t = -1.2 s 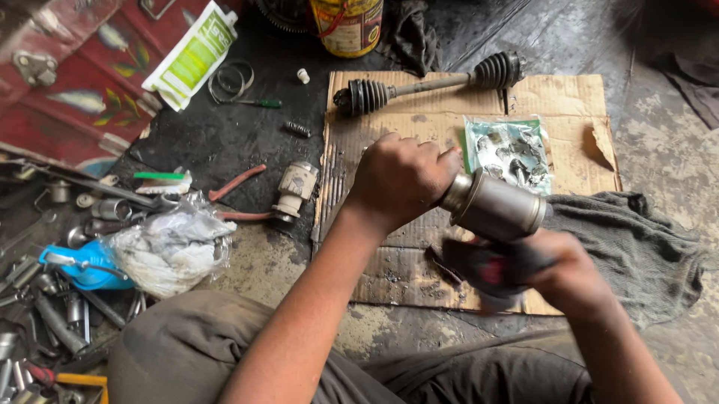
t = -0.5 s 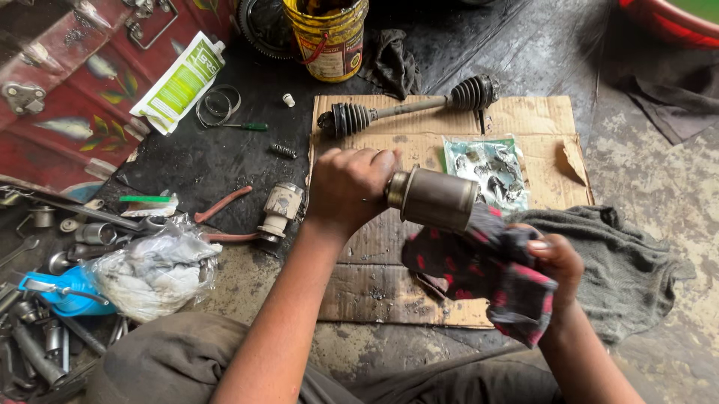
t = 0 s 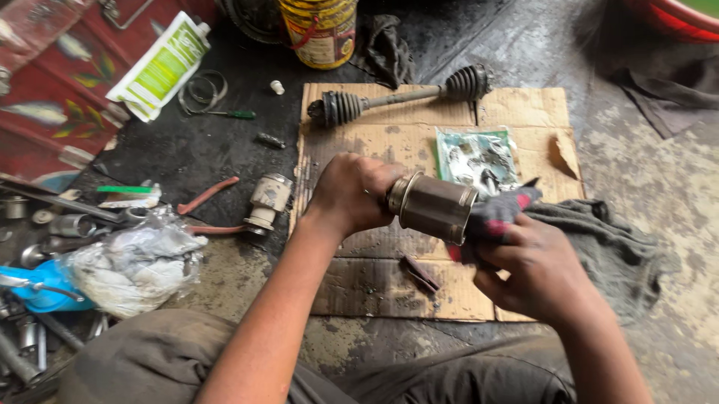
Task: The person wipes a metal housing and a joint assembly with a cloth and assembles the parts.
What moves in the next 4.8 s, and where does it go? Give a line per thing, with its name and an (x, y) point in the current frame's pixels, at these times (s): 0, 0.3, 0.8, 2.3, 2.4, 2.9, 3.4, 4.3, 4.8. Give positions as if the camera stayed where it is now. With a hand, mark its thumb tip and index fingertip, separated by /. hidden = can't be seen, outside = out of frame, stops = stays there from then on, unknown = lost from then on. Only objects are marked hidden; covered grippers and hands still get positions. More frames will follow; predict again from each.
metal CV joint housing with shaft: (430, 206) (454, 216) (444, 205) (452, 241) (452, 237) (449, 231) (439, 208) (466, 215) (426, 183)
dark cloth with red pattern: (494, 222) (504, 226) (516, 209) (447, 278) (448, 276) (457, 277) (466, 252) (448, 265) (442, 238)
left hand: (410, 183)/(389, 193) (449, 223)/(442, 228) (450, 213)/(449, 199) (400, 206)/(413, 221) (395, 208)/(408, 222) (401, 207)/(407, 222) (416, 217)/(412, 213) (413, 139)/(378, 118) (423, 173)/(432, 175)
right hand: (489, 276)/(499, 271) (516, 251)/(523, 243) (549, 209)/(536, 174) (454, 238)/(460, 225) (457, 236)/(464, 227) (459, 231)/(456, 226) (482, 238)/(463, 201) (475, 234)/(464, 205) (479, 219)/(451, 207)

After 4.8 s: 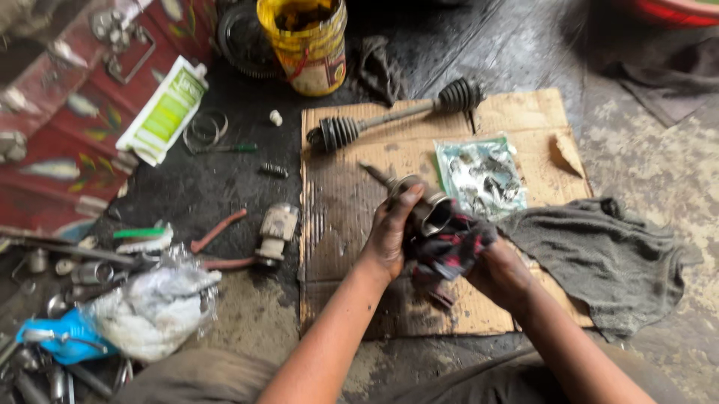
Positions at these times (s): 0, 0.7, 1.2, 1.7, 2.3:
metal CV joint housing with shaft: (422, 204) (434, 217) (450, 215) (464, 222) (439, 249)
dark cloth with red pattern: (446, 254) (463, 237) (449, 232) (455, 242) (425, 281)
left hand: (418, 196)/(428, 194) (458, 248)/(423, 195) (431, 243)/(450, 183) (431, 249)/(453, 178) (410, 304)/(407, 212)
right hand: (479, 232)/(452, 222) (454, 228)/(440, 207) (453, 238)/(445, 229) (457, 229)/(452, 217) (429, 246)/(421, 239)

